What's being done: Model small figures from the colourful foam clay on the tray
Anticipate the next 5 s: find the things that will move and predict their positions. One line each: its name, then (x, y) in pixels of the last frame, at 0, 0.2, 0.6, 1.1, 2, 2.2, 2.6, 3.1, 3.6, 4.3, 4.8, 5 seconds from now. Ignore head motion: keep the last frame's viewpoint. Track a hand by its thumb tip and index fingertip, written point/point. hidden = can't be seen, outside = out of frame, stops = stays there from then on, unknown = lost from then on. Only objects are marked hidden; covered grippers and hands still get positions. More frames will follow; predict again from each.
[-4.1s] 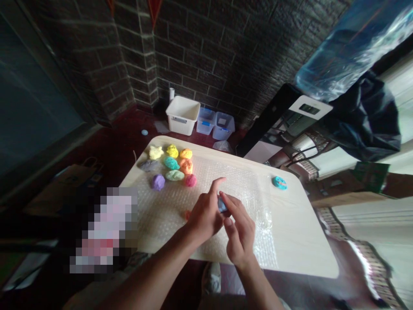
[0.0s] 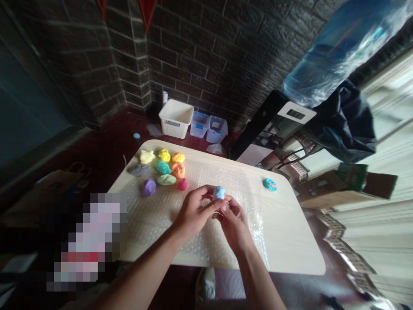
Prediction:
light blue foam clay piece: (219, 194) (218, 199) (221, 206) (223, 205) (223, 212) (220, 212) (214, 214) (214, 210) (221, 203) (222, 201) (225, 203) (222, 200)
left hand: (226, 202)/(223, 196) (227, 205)/(223, 201) (224, 210)/(230, 203) (228, 209)/(234, 204) (228, 211)/(236, 212) (224, 203)/(228, 212) (214, 196)/(213, 219) (209, 188)/(215, 214) (224, 200)/(224, 209) (226, 205)/(228, 210) (226, 206)/(230, 203) (224, 205)/(228, 204)
right hand: (223, 205)/(222, 198) (230, 203)/(232, 189) (230, 204)/(226, 198) (230, 206)/(228, 198) (228, 204)/(225, 210) (226, 207)/(221, 203) (220, 209)/(211, 204) (216, 213)/(215, 201) (227, 204)/(224, 194) (231, 217)/(226, 196) (240, 217)/(232, 195) (233, 222)/(230, 194)

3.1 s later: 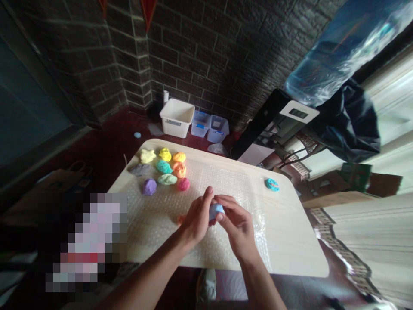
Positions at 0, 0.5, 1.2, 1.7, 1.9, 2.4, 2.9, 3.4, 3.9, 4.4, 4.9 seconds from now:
light blue foam clay piece: (216, 211) (223, 203) (224, 201) (227, 203) (224, 200) (226, 207) (222, 200) (217, 212) (220, 204) (226, 199) (229, 199)
left hand: (211, 188)/(217, 215) (226, 201)/(226, 210) (229, 205)/(230, 211) (228, 207)/(232, 204) (226, 206)/(230, 204) (233, 208)/(232, 211) (221, 193)/(225, 206) (215, 203)/(221, 216) (217, 199)/(220, 196) (228, 201)/(226, 189) (229, 202)/(224, 193)
right hand: (218, 214)/(217, 201) (229, 204)/(226, 194) (234, 218)/(228, 196) (243, 218)/(235, 195) (235, 223)/(232, 195) (238, 213)/(228, 199) (224, 212)/(229, 190) (224, 220)/(218, 200) (227, 207)/(225, 196) (234, 203)/(235, 195) (230, 204)/(232, 192)

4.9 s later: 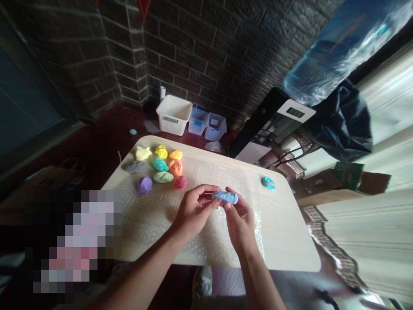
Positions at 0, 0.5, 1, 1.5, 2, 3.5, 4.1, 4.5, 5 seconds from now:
light blue foam clay piece: (225, 197) (245, 208) (245, 211) (245, 214) (244, 213) (240, 213) stops
left hand: (225, 200)/(221, 191) (195, 181)/(197, 185) (205, 185)/(207, 191) (206, 187)/(209, 193) (207, 189)/(209, 197) (212, 191)/(211, 200) stops
right hand: (227, 202)/(229, 190) (249, 196)/(247, 200) (236, 198)/(245, 214) (235, 194)/(243, 211) (239, 195)/(244, 215) (236, 199)/(240, 219) stops

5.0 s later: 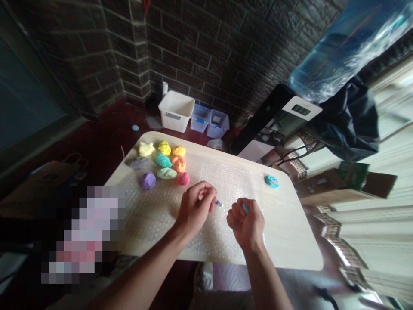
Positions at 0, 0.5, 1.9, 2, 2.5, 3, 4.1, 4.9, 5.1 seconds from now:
light blue foam clay piece: (245, 209) (242, 208) (225, 200) (224, 200) (215, 196) (201, 202) (201, 207) (200, 202) (201, 201)
left hand: (216, 189)/(215, 198) (216, 190)/(216, 198) (224, 196)/(226, 197) (222, 195)/(225, 199) (222, 194)/(221, 195) (217, 183)/(209, 207) (213, 186)/(206, 205) (203, 176)/(202, 206) (205, 175)/(200, 207)
right hand: (241, 198)/(245, 215) (237, 198)/(241, 213) (234, 196)/(232, 195) (227, 199)/(229, 195) (223, 200)/(225, 194) (237, 195)/(229, 195) stops

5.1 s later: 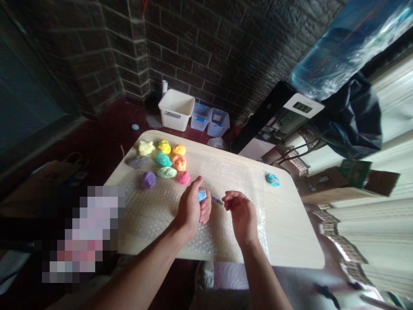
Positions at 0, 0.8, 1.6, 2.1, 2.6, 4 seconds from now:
light blue foam clay piece: (201, 200) (205, 201) (205, 201) (205, 201) (202, 204) (221, 190)
left hand: (205, 174)/(201, 206) (212, 180)/(202, 208) (210, 183)/(203, 207) (209, 185)/(203, 206) (202, 178)/(203, 202) (227, 190)/(223, 186)
right hand: (240, 194)/(228, 195) (239, 194)/(227, 195) (238, 195)/(227, 195) (238, 194)/(226, 195) (237, 194)/(226, 195) (223, 199)/(225, 195)

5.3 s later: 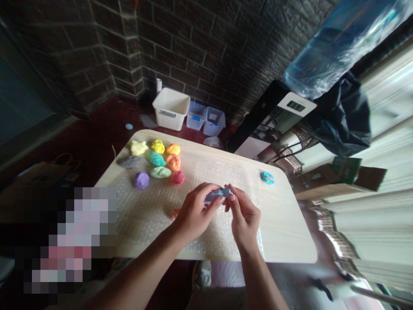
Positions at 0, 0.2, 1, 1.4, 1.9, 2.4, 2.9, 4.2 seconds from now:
light blue foam clay piece: (217, 195) (217, 196) (215, 202) (221, 206) (218, 198) (206, 199) (204, 200) (201, 195)
left hand: (224, 196)/(226, 194) (223, 196)/(225, 196) (219, 191)/(217, 199) (232, 201)/(227, 209) (220, 204)/(226, 194) (227, 200)/(212, 210) (222, 195)/(207, 214) (223, 193)/(213, 207)
right hand: (231, 196)/(227, 188) (229, 196)/(225, 187) (226, 200)/(223, 191) (232, 195)/(228, 193) (219, 199)/(222, 196) (241, 192)/(231, 192) (240, 192)/(230, 193) (235, 192)/(226, 194)

